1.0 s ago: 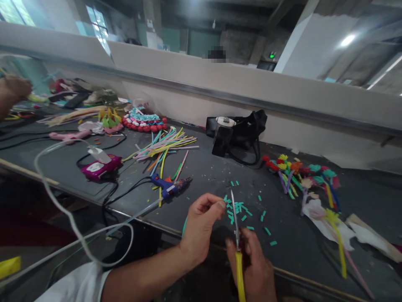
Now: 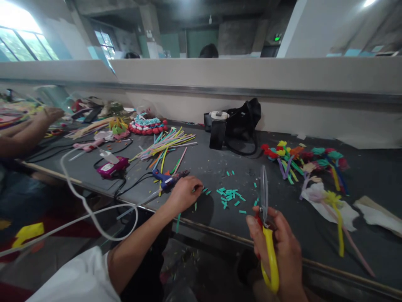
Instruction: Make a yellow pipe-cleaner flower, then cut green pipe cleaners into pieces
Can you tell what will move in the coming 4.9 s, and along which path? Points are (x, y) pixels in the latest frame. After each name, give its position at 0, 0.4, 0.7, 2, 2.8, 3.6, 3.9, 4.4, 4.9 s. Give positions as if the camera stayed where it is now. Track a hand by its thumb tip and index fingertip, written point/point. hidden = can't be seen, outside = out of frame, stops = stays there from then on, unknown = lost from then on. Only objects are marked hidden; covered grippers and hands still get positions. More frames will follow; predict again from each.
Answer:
yellow and red handled scissors: (266, 225) (261, 223) (261, 223) (264, 214) (237, 210) (224, 222) stops
short green pipe-cleaner piece: (228, 174) (228, 174) (228, 174) (232, 174) (223, 212) (210, 185) stops
left hand: (201, 188)/(202, 190) (196, 208)/(199, 207) (198, 205)/(197, 208) (226, 178)/(229, 179) (223, 218)/(219, 219) (208, 188)/(206, 190) stops
right hand: (249, 220)/(256, 213) (245, 219)/(252, 212) (244, 219)/(252, 212) (248, 210)/(254, 205) (225, 207)/(236, 201) (213, 227)/(224, 215) (213, 229)/(224, 216) stops

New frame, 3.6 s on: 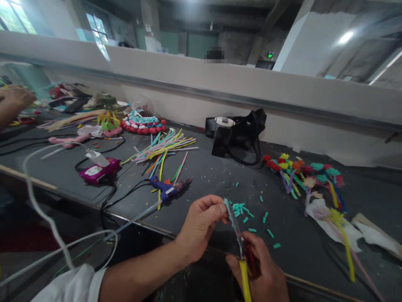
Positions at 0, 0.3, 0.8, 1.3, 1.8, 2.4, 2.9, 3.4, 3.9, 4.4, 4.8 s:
yellow and red handled scissors: (242, 247) (241, 248) (241, 248) (241, 248) (268, 247) (267, 247) (271, 251) (245, 245) stops
short green pipe-cleaner piece: (226, 202) (225, 202) (224, 203) (225, 203) (244, 246) (245, 241) (245, 247) (227, 204) stops
left hand: (229, 208)/(226, 210) (228, 207)/(225, 210) (228, 208)/(226, 209) (228, 208)/(227, 211) (239, 244)/(240, 248) (238, 245)/(240, 248) (244, 251)/(242, 252) (229, 209)/(227, 212) stops
right hand: (230, 255)/(240, 238) (231, 258)/(240, 239) (230, 258)/(241, 238) (231, 256)/(241, 241) (248, 243)/(260, 230) (251, 240)/(258, 231) (252, 240)/(258, 231) (238, 247)/(246, 234) stops

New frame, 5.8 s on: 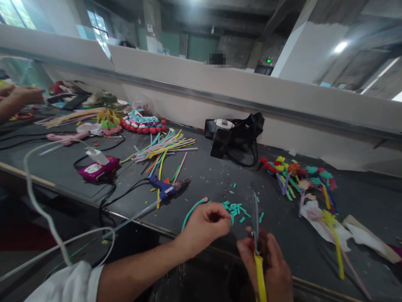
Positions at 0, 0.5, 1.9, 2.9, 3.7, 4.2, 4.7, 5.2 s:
yellow and red handled scissors: (257, 247) (261, 242) (238, 241) (240, 242) (270, 242) (266, 243) (242, 246) (243, 248)
short green pipe-cleaner piece: (232, 218) (238, 239) (222, 199) (224, 203) (244, 239) (241, 236) (225, 204) (226, 205)
left hand: (231, 224)/(230, 228) (234, 241)/(235, 247) (223, 205)/(222, 209) (225, 208)/(224, 212) (243, 241)/(243, 243) (238, 239)/(240, 245) (226, 209)/(226, 212) (227, 210)/(226, 214)
right hand: (240, 244)/(249, 235) (244, 236)/(254, 227) (232, 242)/(240, 231) (232, 244)/(240, 233) (252, 235)/(258, 227) (247, 236)/(255, 227) (233, 249)/(241, 236) (234, 249)/(241, 238)

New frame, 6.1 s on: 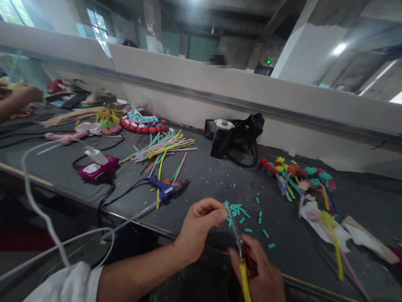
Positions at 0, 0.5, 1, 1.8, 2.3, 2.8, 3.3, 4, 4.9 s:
yellow and red handled scissors: (241, 250) (259, 248) (276, 252) (286, 241) (282, 233) (264, 236) (266, 237) (265, 250) (243, 249)
short green pipe-cleaner piece: (226, 206) (216, 192) (215, 205) hidden hidden hidden (211, 207) stops
short green pipe-cleaner piece: (235, 185) (235, 185) (235, 185) (240, 187) (249, 191) (240, 230) (238, 240) (233, 221) (227, 207)
left hand: (228, 212)/(225, 217) (216, 197)/(214, 199) (208, 206)/(211, 209) (238, 186)/(235, 186) (248, 189)/(246, 191) (244, 229)/(238, 233) (241, 236)/(237, 242) (235, 226)/(232, 222) (229, 213)/(228, 214)
right hand: (233, 251)/(238, 240) (245, 243)/(252, 239) (257, 244)/(261, 237) (271, 235)/(270, 226) (267, 227)/(267, 220) (247, 231)/(257, 219) (243, 234)/(252, 222) (248, 242)/(256, 233) (236, 251)/(244, 239)

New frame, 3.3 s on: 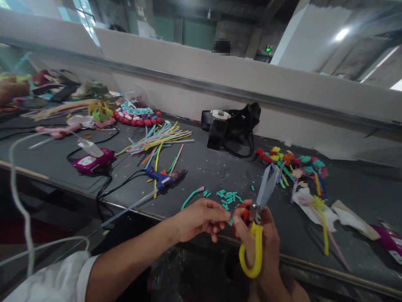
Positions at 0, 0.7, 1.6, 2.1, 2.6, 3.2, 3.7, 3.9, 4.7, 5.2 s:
yellow and red handled scissors: (257, 219) (256, 230) (236, 231) (237, 232) (260, 232) (254, 230) (257, 233) (257, 232) (231, 231) (231, 231)
short green pipe-cleaner piece: (231, 221) (225, 204) (219, 191) (219, 192) (233, 223) (233, 227) (233, 230) (232, 229) (215, 190) (215, 191)
left hand: (233, 218)/(229, 224) (227, 209)/(224, 206) (222, 198)/(221, 199) (222, 199)/(220, 199) (225, 227)/(229, 230) (228, 231)/(225, 236) (229, 232)/(229, 232) (231, 233)/(229, 231) (216, 194)/(215, 198) (217, 196)/(216, 199)
right hand: (235, 217)/(245, 206) (240, 224)/(248, 216) (229, 233)/(237, 222) (231, 234)/(236, 223) (240, 227)/(252, 218) (238, 224)/(248, 216) (240, 226)/(246, 217) (239, 227)/(246, 218) (223, 234)/(231, 222) (223, 234)/(230, 223)

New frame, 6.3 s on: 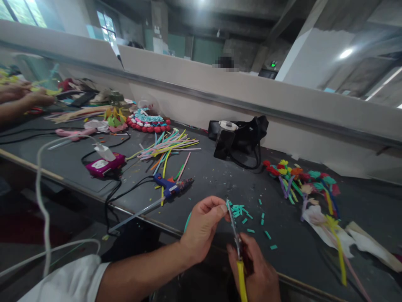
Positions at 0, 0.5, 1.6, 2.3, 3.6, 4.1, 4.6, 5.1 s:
yellow and red handled scissors: (239, 247) (238, 248) (259, 259) (272, 261) (241, 244) (243, 245) (248, 246) (267, 250)
short green pipe-cleaner piece: (228, 203) (229, 205) (238, 221) (247, 251) (227, 203) (228, 204) (228, 206) (244, 244)
left hand: (229, 208)/(227, 211) (229, 209)/(227, 211) (237, 226)/(235, 228) (249, 254)/(246, 257) (228, 210)/(225, 213) (229, 210)/(226, 214) (229, 212)/(227, 215) (240, 247)/(238, 252)
right hand: (231, 248)/(236, 238) (231, 250)/(232, 241) (242, 248)/(248, 240) (256, 248)/(260, 239) (236, 248)/(240, 235) (238, 250)/(241, 236) (239, 246)/(246, 237) (251, 244)/(256, 234)

